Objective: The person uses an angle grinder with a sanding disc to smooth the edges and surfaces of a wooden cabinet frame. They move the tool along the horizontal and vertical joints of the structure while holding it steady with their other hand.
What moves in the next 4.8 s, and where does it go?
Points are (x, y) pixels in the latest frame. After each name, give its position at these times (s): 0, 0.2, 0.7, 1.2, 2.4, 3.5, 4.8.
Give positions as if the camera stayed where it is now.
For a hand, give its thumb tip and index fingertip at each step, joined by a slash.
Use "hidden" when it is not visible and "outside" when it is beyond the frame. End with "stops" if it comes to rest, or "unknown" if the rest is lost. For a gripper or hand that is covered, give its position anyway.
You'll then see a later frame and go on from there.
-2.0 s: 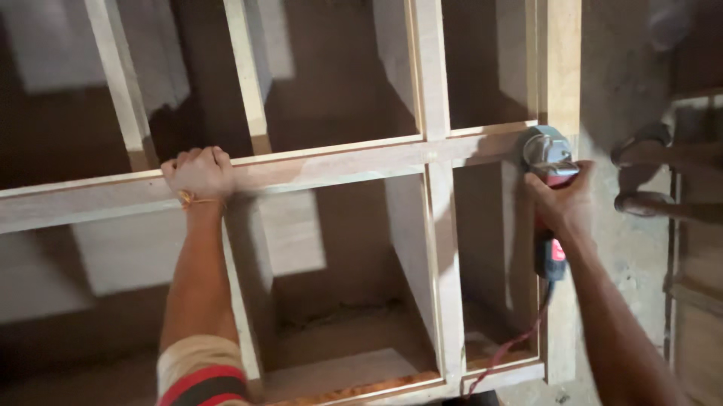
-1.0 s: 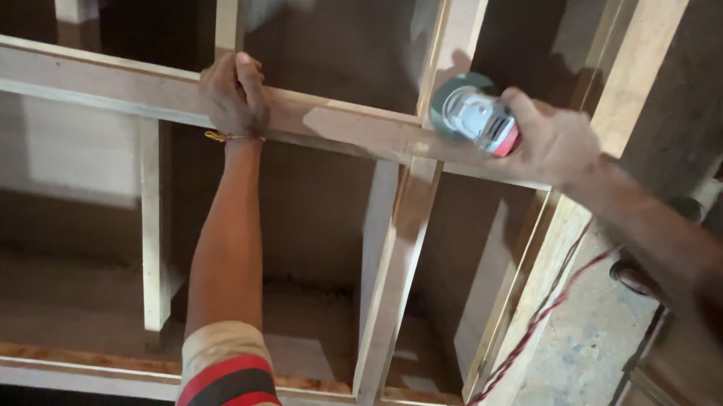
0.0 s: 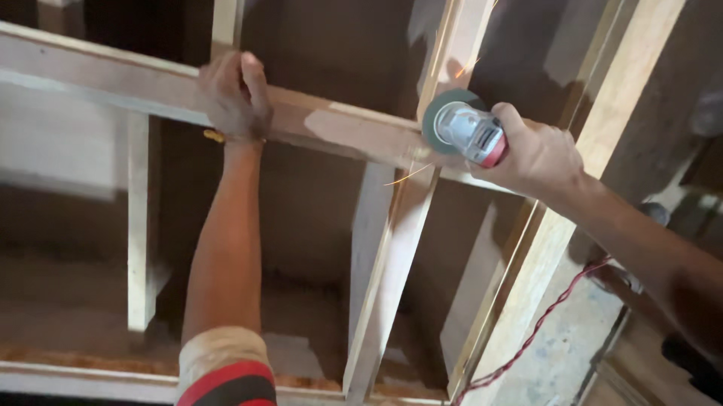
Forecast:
red corded angle grinder: (494, 150) (500, 129) (528, 72) (501, 139) (503, 155) (487, 130) (485, 180)
left hand: (251, 61)/(253, 83) (253, 65)/(256, 93) (259, 69)/(258, 92) (256, 63)/(253, 88) (256, 73)/(254, 99) stops
right hand: (470, 169)/(494, 118) (473, 152)/(503, 101) (491, 97)/(540, 44) (473, 157)/(503, 114) (478, 166)/(505, 127) (463, 142)/(490, 99) (469, 195)/(489, 150)

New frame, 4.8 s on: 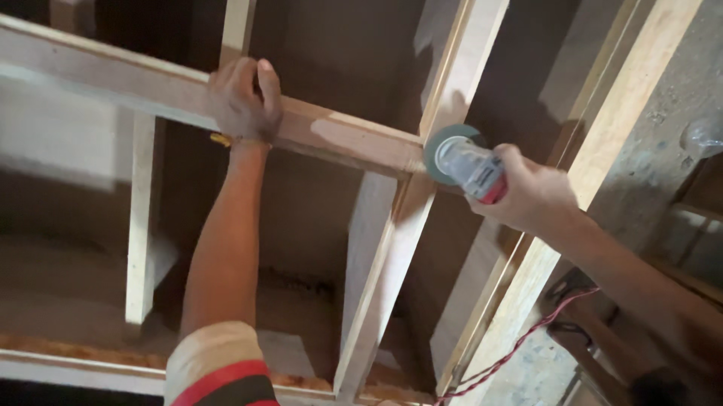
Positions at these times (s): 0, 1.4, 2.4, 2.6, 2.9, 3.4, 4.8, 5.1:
red corded angle grinder: (491, 187) (540, 324) (442, 207) (444, 206) (443, 204) (446, 202) (465, 153) (514, 141)
left hand: (262, 64)/(261, 90) (457, 215)/(448, 169) (464, 268)/(417, 218) (464, 268)/(423, 218) (465, 271)/(417, 216) (464, 272)/(420, 218) (520, 201)/(456, 165) (545, 206)/(483, 158)
right hand: (475, 201)/(498, 157) (528, 310)/(567, 305) (417, 203)/(467, 195) (419, 202)/(468, 196) (418, 200)/(470, 193) (419, 203)/(469, 195) (442, 157)/(485, 129) (487, 140)/(541, 123)

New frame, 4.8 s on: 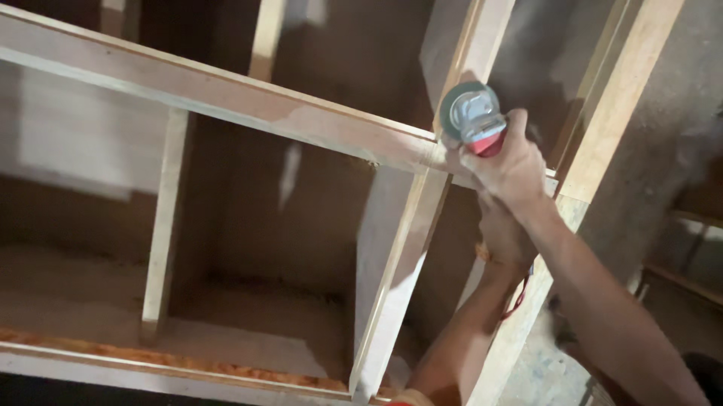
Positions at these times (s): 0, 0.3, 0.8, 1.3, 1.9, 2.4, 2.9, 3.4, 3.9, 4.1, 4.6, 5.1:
red corded angle grinder: (487, 144) (537, 131) (474, 209) (521, 231) (558, 251) (491, 227) (540, 242) (531, 229) (639, 315) outside (580, 140) (547, 110)
left hand: (545, 188)/(478, 157) (571, 193)/(505, 150) (509, 272)/(463, 219) (538, 301)/(494, 240) (555, 321)/(518, 258) (521, 293)/(469, 241) (550, 309)/(502, 249) (566, 297)/(530, 238) (514, 209)/(491, 177) (509, 210)/(471, 164) (472, 200)/(443, 189) (469, 200)/(439, 188)
right hand: (464, 150)/(506, 122) (509, 131)/(562, 114) (451, 209)/(494, 195) (496, 227)/(546, 225) (534, 240)/(586, 244) (470, 226)/(515, 216) (516, 235)/(569, 230) (505, 225)/(553, 220) (640, 304)/(672, 294) outside (556, 162)/(588, 101) (530, 126)/(556, 76)

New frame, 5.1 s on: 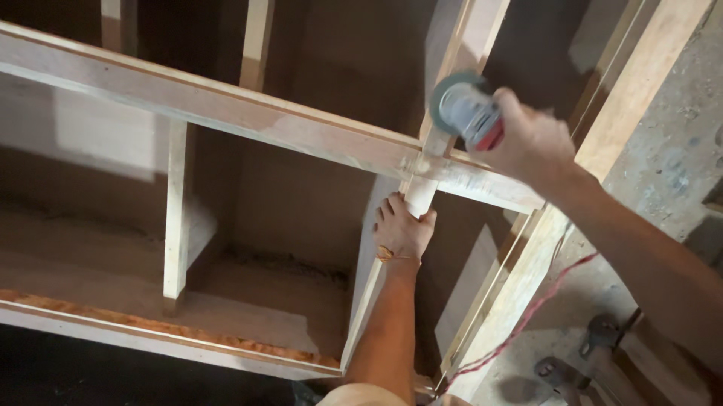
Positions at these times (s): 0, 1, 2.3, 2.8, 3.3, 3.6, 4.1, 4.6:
red corded angle grinder: (488, 134) (484, 153) (504, 89) (486, 134) (515, 61) (532, 179) (531, 224) (519, 189)
left hand: (428, 210)/(399, 198) (427, 209)/(396, 196) (425, 210)/(394, 197) (428, 209)/(395, 199) (418, 225)/(382, 215) (412, 214)/(382, 219) (403, 217)/(377, 224) (431, 214)/(397, 206)
right hand: (472, 149)/(497, 100) (469, 171)/(490, 128) (483, 101)/(517, 57) (473, 152)/(493, 107) (486, 85)/(499, 86) (518, 193)/(548, 151) (520, 240)/(543, 208) (497, 201)/(535, 154)

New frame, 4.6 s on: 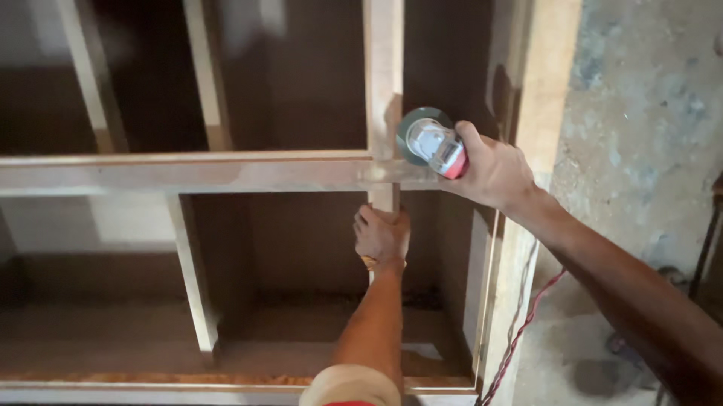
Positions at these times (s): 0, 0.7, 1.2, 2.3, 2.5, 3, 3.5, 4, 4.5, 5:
red corded angle grinder: (454, 162) (407, 81) (417, 145) (412, 76) (398, 20) (392, 100) (410, 96) (424, 66) (418, 15) (407, 34)
left hand: (402, 208)/(370, 209) (396, 211)/(365, 209) (392, 208)/(361, 202) (391, 210)/(360, 208) stops
right hand: (438, 179)/(457, 128) (395, 98)/(414, 54) (404, 159)/(414, 109) (399, 93)/(417, 48) (385, 44)/outside (384, 119)/(392, 73) (393, 115)/(407, 63) (405, 90)/(426, 35) (403, 42)/outside (393, 59)/(408, 1)

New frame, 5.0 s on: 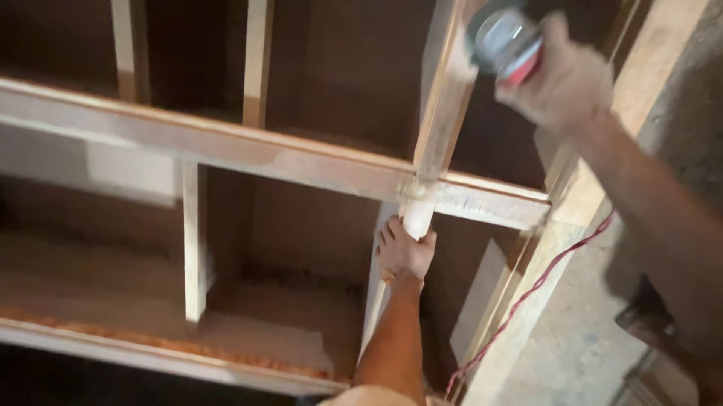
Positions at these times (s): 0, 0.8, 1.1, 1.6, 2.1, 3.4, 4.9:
red corded angle grinder: (521, 69) outside outside outside outside (463, 181) (452, 183)
left hand: (429, 233)/(398, 222) (458, 214)/(438, 176) (452, 218)/(442, 182) (449, 226)/(447, 188) (353, 134)/(337, 139) (333, 123)/(319, 140) (324, 125)/(315, 142)
right hand: (495, 90)/(536, 35) outside outside outside outside/(571, 394) (443, 191)/(468, 153) (436, 200)/(461, 159)

